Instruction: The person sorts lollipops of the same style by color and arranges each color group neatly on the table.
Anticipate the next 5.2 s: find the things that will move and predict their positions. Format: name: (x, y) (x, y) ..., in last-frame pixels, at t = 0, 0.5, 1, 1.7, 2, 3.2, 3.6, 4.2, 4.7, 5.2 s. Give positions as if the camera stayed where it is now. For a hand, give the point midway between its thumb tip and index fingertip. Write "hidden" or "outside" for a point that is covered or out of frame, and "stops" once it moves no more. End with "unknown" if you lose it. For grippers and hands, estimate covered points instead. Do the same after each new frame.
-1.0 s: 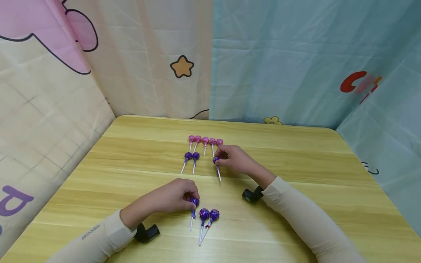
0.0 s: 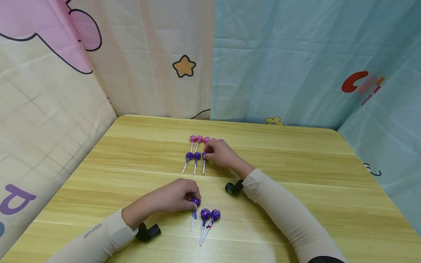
right hand: (202, 155) (202, 157) (201, 157) (204, 155) (204, 155) (212, 180) (217, 201) (216, 215) stops

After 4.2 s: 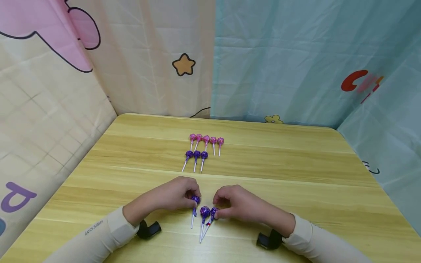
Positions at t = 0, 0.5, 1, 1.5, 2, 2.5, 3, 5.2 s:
purple lollipop: (195, 211) (194, 211) (195, 211) (196, 202) (203, 181) (208, 169) (211, 160) (216, 161)

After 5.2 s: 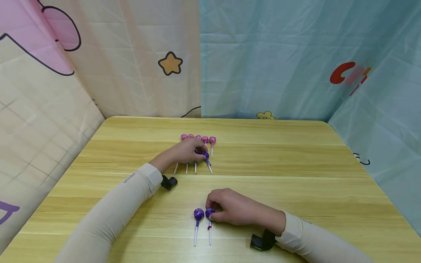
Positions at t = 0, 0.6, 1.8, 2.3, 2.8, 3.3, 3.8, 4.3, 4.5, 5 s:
purple lollipop with red wrapper edge: (210, 224) (209, 225) (210, 224) (210, 225) (210, 224) (210, 225) (210, 225) (210, 209) (209, 198) (209, 179)
left hand: (205, 157) (203, 157) (205, 160) (199, 179) (197, 202) (198, 215) stops
right hand: (207, 217) (207, 217) (207, 217) (207, 217) (207, 217) (207, 217) (207, 217) (207, 201) (207, 190) (208, 172)

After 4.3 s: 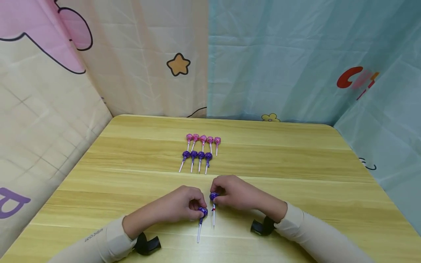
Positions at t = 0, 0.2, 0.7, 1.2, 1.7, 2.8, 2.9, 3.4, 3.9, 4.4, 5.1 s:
purple lollipop with red wrapper edge: (214, 207) (214, 197) (214, 178) (216, 163) stops
purple lollipop: (201, 223) (201, 223) (201, 222) (201, 222) (201, 223) (200, 222) (201, 222) (201, 222) (201, 224) (204, 216) (215, 175)
left hand: (202, 216) (202, 216) (202, 216) (202, 216) (202, 216) (202, 216) (202, 216) (203, 217) (203, 218) (206, 210) (216, 170)
right hand: (211, 200) (212, 189) (212, 171) (215, 157) (215, 156) (214, 156) (215, 156) (218, 159) (230, 163) (240, 171) (245, 178)

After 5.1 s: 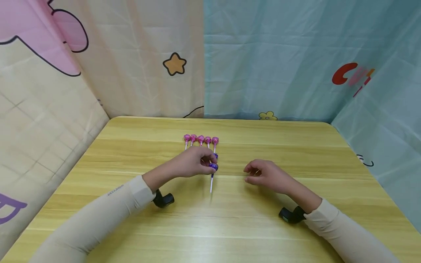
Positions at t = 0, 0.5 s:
purple lollipop: (212, 176) (220, 161)
left hand: (214, 170) (222, 155)

